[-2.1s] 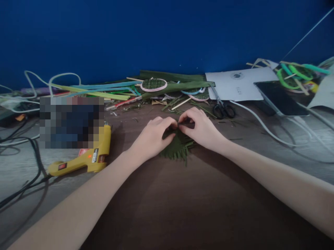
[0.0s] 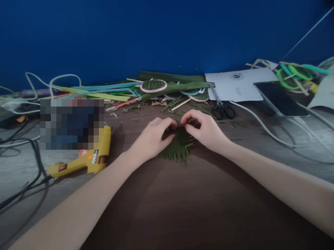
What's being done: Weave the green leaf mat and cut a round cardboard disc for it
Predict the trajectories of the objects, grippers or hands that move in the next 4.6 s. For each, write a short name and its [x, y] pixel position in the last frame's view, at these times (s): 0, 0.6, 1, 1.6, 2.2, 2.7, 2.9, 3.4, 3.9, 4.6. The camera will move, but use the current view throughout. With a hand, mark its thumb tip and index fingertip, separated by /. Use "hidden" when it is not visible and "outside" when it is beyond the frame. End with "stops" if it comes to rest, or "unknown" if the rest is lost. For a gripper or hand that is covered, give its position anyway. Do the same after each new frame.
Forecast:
woven green leaf mat: [178, 143] [177, 144] [178, 144] [174, 139] [172, 137] stops
left hand: [171, 136]/[176, 130] [173, 135]/[179, 129] [172, 135]/[178, 130] [172, 135]/[167, 125] [172, 135]/[163, 127] [171, 135]/[163, 127] [172, 135]/[162, 126] [170, 134]/[160, 126] [171, 135]/[159, 128] [170, 134]/[165, 121]
right hand: [187, 127]/[183, 126] [189, 126]/[183, 129] [188, 126]/[183, 126] [185, 126]/[183, 125] [180, 130]/[179, 127] stops

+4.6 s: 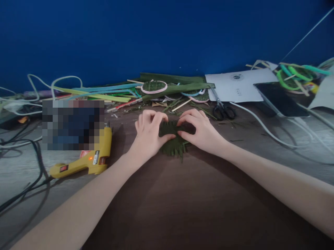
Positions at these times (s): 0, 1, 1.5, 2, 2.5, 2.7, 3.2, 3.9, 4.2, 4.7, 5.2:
left hand: [171, 135]/[166, 121] [171, 135]/[162, 124] [171, 135]/[161, 127] [171, 135]/[161, 127] [171, 135]/[161, 127] [171, 135]/[161, 128] [171, 135]/[158, 128] [171, 135]/[158, 128] [166, 124]/[159, 129] [146, 115]/[156, 124] [154, 117]/[159, 126]
right hand: [181, 131]/[179, 128] [180, 131]/[180, 128] [180, 131]/[181, 128] [185, 127]/[183, 128] [185, 125]/[185, 124] [184, 125]/[185, 124] [184, 125]/[185, 124] [185, 125]/[186, 124] [189, 121]/[187, 121] [193, 119]/[187, 117] [196, 118]/[188, 116]

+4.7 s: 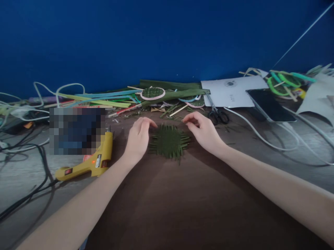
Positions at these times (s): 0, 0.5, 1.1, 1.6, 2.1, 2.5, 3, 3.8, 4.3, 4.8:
woven green leaf mat: [169, 142] [169, 142] [166, 143] [165, 150] [163, 153] stops
thin green leaf strip: hidden hidden hidden hidden [194, 110] [189, 103] [164, 110] [162, 112] [162, 116] [164, 124]
left hand: [146, 121]/[155, 129] [153, 123]/[157, 130] [177, 153]/[171, 150] [175, 174]/[172, 158] [169, 163]/[168, 151] [151, 124]/[154, 125] [162, 109]/[162, 113] [144, 112]/[147, 115] [160, 110]/[161, 125] [161, 121]/[159, 130]
right hand: [189, 124]/[184, 122] [192, 123]/[185, 121] [195, 122]/[190, 118] [213, 101]/[209, 98] [193, 110]/[195, 110] [192, 103]/[192, 100] [171, 116]/[166, 113] [179, 115]/[173, 111] [169, 120]/[167, 124] [166, 122]/[169, 126]

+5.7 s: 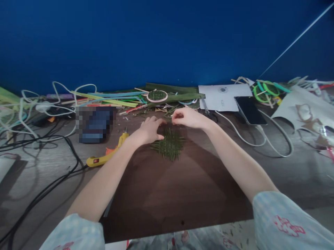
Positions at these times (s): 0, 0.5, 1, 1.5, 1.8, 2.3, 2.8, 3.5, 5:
thin green leaf strip: [171, 119] [172, 118] [169, 126] [166, 129] [166, 129] [166, 127] [166, 126] [167, 130] [166, 131]
left hand: [162, 137]/[165, 124] [163, 137]/[166, 127] [163, 135]/[165, 129] [163, 130]/[163, 132] [162, 131]/[163, 130] [161, 132]/[161, 128] [162, 133]/[164, 120] [162, 134]/[164, 120] [162, 134]/[165, 125]
right hand: [174, 122]/[173, 123] [174, 120]/[174, 121] [171, 124]/[171, 125] [167, 133]/[168, 131] [168, 134]/[169, 130] [169, 134]/[170, 129] [171, 132]/[169, 129] [171, 133]/[170, 135] [168, 134]/[169, 135]

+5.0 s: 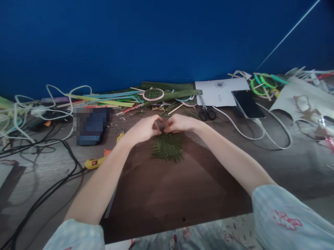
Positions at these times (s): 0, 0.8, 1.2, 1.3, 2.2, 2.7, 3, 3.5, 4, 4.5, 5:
thin green leaf strip: [163, 130] [164, 133] [163, 134] [164, 134] [164, 135] [164, 134] [160, 134] [158, 129] [164, 134] [163, 137] [161, 137]
left hand: [160, 133]/[163, 124] [160, 136]/[164, 128] [160, 136]/[163, 132] [160, 136]/[162, 133] [158, 136]/[161, 132] [158, 137]/[159, 136] [161, 140]/[159, 140] [159, 138]/[160, 139] [160, 135]/[161, 140] [158, 136]/[156, 140] [157, 137]/[155, 141]
right hand: [165, 133]/[167, 133] [166, 136]/[169, 136] [168, 137]/[170, 136] [168, 138]/[170, 137] [168, 139]/[170, 137] [168, 136]/[170, 135] [164, 134]/[162, 132] [157, 126]/[160, 127] [169, 138]/[171, 138] [168, 147]/[171, 143] [164, 137]/[161, 134]

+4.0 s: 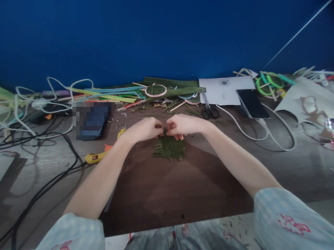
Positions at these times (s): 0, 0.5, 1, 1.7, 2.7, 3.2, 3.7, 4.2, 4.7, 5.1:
right hand: [170, 135]/[172, 136] [169, 144]/[172, 141] [166, 134]/[162, 130] [166, 136]/[162, 132] [169, 135]/[164, 133] [167, 134]/[163, 133] [163, 136]/[163, 130] [166, 133]/[163, 132] [170, 135]/[165, 132] [170, 135]/[166, 132]

